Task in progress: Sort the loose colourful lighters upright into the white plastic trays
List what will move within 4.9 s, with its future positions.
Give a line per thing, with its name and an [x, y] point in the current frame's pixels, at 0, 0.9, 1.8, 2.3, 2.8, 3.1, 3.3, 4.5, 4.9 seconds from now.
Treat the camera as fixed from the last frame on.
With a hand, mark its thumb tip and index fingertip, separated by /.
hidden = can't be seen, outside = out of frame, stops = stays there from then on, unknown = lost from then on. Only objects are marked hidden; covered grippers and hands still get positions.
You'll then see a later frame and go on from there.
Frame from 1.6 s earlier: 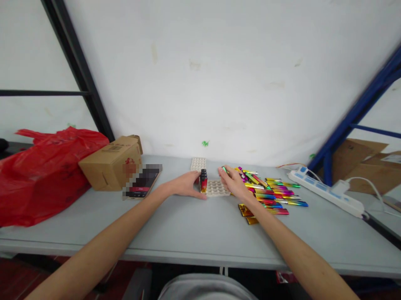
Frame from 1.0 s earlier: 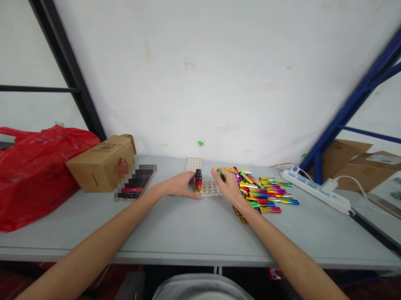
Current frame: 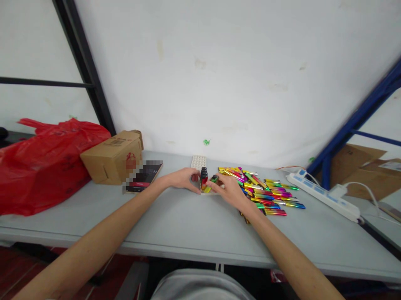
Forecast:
red and gold lighter: hidden hidden [242, 170] [241, 167] [231, 166] [232, 168] [236, 171] [227, 172] [222, 176]
left hand: [201, 195]/[199, 182] [208, 199]/[203, 180] [200, 197]/[201, 178] [210, 200]/[203, 184] [209, 199]/[205, 183] stops
right hand: [206, 182]/[213, 188] [237, 171]/[237, 168] [239, 172]/[235, 168] [245, 159]/[245, 155] [228, 166]/[225, 166] [228, 165]/[225, 167] [225, 166]/[234, 178] [220, 170]/[223, 178] [217, 172]/[218, 177]

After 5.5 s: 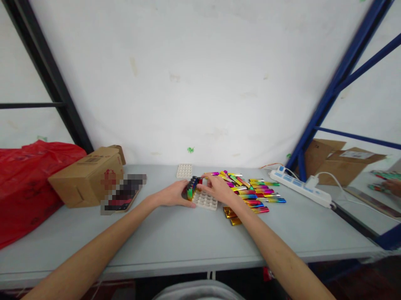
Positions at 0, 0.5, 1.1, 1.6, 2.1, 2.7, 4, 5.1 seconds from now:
green and gold lighter: hidden [235, 175] [228, 169] [219, 172] [216, 179] [205, 188] [200, 187] [200, 187]
right hand: [199, 183]/[200, 179] [234, 176]/[234, 177] [225, 172]/[226, 168] [211, 170]/[213, 175] [208, 176]/[212, 185] [199, 181]/[205, 189] [224, 176]/[224, 175] [219, 168]/[222, 173]

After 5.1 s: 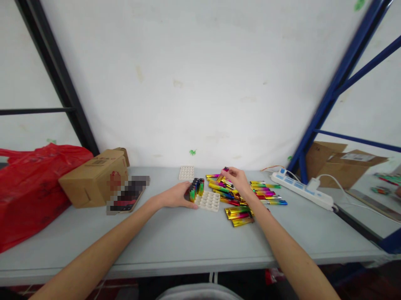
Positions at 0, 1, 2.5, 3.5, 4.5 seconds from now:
magenta and gold lighter: [224, 172] [220, 179] [200, 193] stops
right hand: [221, 170]/[223, 175] [213, 178]/[219, 187] [198, 187]/[204, 190] [208, 182]/[211, 187] [222, 167]/[220, 169]

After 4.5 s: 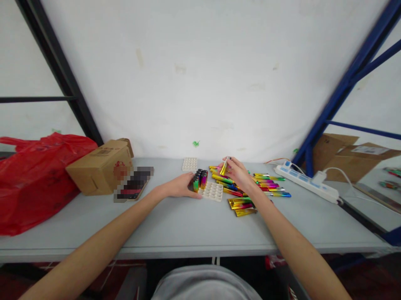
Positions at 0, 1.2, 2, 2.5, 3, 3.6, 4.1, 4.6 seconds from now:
silver and gold lighter: [224, 167] [217, 172] [208, 184] [203, 188] stops
red and gold lighter: hidden hidden hidden hidden hidden [248, 171] [236, 163] [226, 170]
right hand: [226, 159]/[224, 160] [217, 162]/[213, 176] [201, 177]/[213, 183] [195, 183]/[205, 183] [204, 176]/[212, 184] [245, 175]/[245, 171] [230, 161]/[233, 167] [219, 166]/[224, 175]

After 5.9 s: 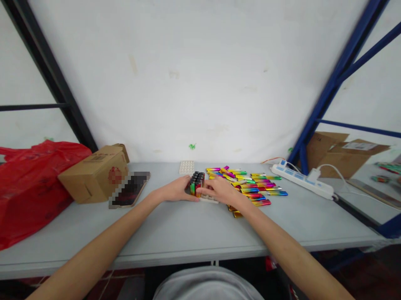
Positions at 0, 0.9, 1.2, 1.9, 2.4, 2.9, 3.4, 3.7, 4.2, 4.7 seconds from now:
magenta and gold lighter: hidden [227, 174] [225, 165] [215, 171] [219, 174] [214, 172] [209, 179] stops
right hand: [198, 187]/[208, 191] [226, 172]/[228, 173] [223, 166]/[224, 165] [210, 168]/[212, 174] [212, 172]/[217, 180] [208, 170]/[211, 178] [204, 176]/[211, 182] [204, 179]/[212, 183] [205, 184]/[211, 186] [227, 166]/[225, 164]

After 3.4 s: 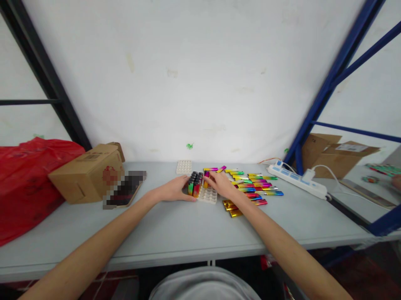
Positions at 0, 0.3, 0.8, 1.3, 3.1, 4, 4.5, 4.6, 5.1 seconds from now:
right hand: [201, 176]/[208, 182] [202, 179]/[209, 183] [202, 184]/[209, 186] [224, 167]/[223, 164] [221, 173]/[220, 172] unknown

